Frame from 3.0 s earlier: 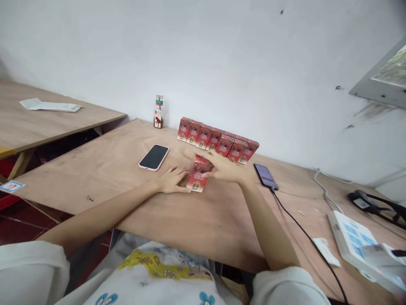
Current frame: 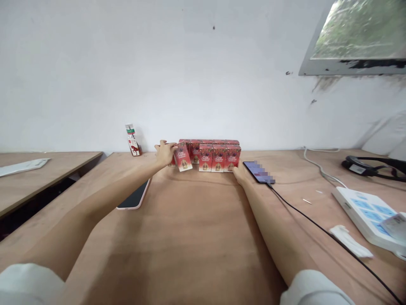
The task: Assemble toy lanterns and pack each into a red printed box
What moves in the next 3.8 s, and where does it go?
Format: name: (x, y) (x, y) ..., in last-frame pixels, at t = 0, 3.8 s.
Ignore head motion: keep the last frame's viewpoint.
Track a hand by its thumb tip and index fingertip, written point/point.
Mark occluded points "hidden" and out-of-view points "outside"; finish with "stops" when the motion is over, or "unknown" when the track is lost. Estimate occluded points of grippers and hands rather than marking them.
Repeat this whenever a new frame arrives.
red printed box: (183, 157) (169, 161)
left hand: (177, 146)/(178, 146) (139, 142)/(151, 149)
right hand: (230, 169)/(230, 158) (227, 149)/(216, 151)

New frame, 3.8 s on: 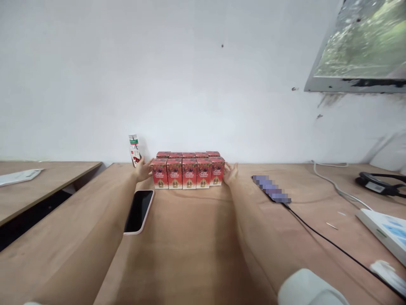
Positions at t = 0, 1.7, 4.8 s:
red printed box: (159, 174) (159, 174) (175, 212)
left hand: (145, 153)/(156, 160) (151, 162)/(142, 165) (170, 204)/(163, 197)
right hand: (236, 161)/(225, 163) (240, 158)/(239, 158) (201, 208)/(199, 197)

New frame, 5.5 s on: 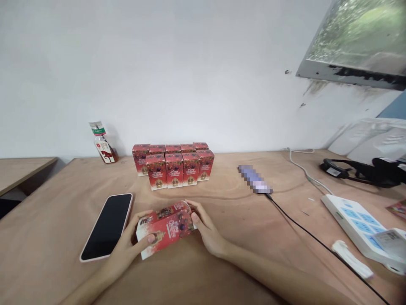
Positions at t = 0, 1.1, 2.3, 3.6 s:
red printed box: (165, 229) (166, 230) (164, 227) (156, 214)
left hand: (155, 228)/(153, 212) (153, 226)/(154, 215) (152, 226)/(147, 210) (150, 234)/(160, 222)
right hand: (193, 212)/(184, 204) (192, 213)/(194, 224) (186, 218)/(190, 228) (189, 239)/(181, 239)

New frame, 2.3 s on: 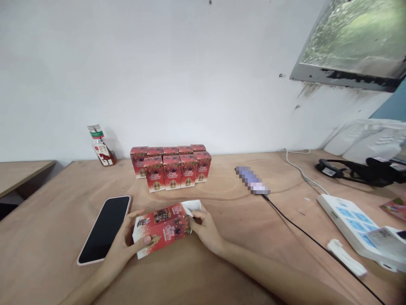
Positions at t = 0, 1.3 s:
red printed box: (162, 229) (151, 217)
left hand: (150, 228)/(145, 212) (147, 236)/(158, 224)
right hand: (184, 220)/(187, 230) (186, 241)/(178, 241)

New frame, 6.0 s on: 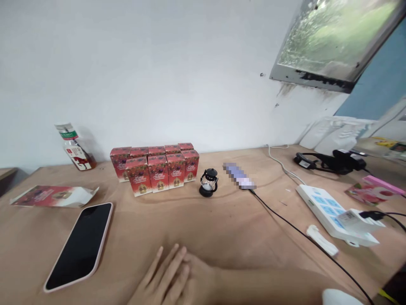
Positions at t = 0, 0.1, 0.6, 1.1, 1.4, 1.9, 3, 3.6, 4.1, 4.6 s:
black toy lantern: (209, 182) (209, 182) (210, 184) (170, 275) (156, 256) (159, 258) (164, 252) (160, 246) (154, 242) (154, 241)
thin wire lantern handle: hidden hidden hidden (176, 275) (173, 245) (165, 264) (185, 221) (187, 229) (208, 187) (204, 190)
left hand: (177, 288)/(192, 267) (175, 282)/(190, 259) (178, 299)/(188, 258) outside/(175, 261) (167, 266)/(163, 243) (169, 268)/(165, 247) (163, 263)/(158, 248) (161, 253)/(153, 245) (151, 246)/(146, 244) (151, 247)/(145, 244)
right hand: (165, 286)/(161, 274) (176, 250)/(171, 244) (203, 189)/(204, 180) outside/(174, 287) (171, 270)/(176, 265) (168, 280)/(171, 271) (187, 212)/(186, 215) (188, 215)/(185, 221) (215, 182)/(212, 182) (208, 187)/(206, 188)

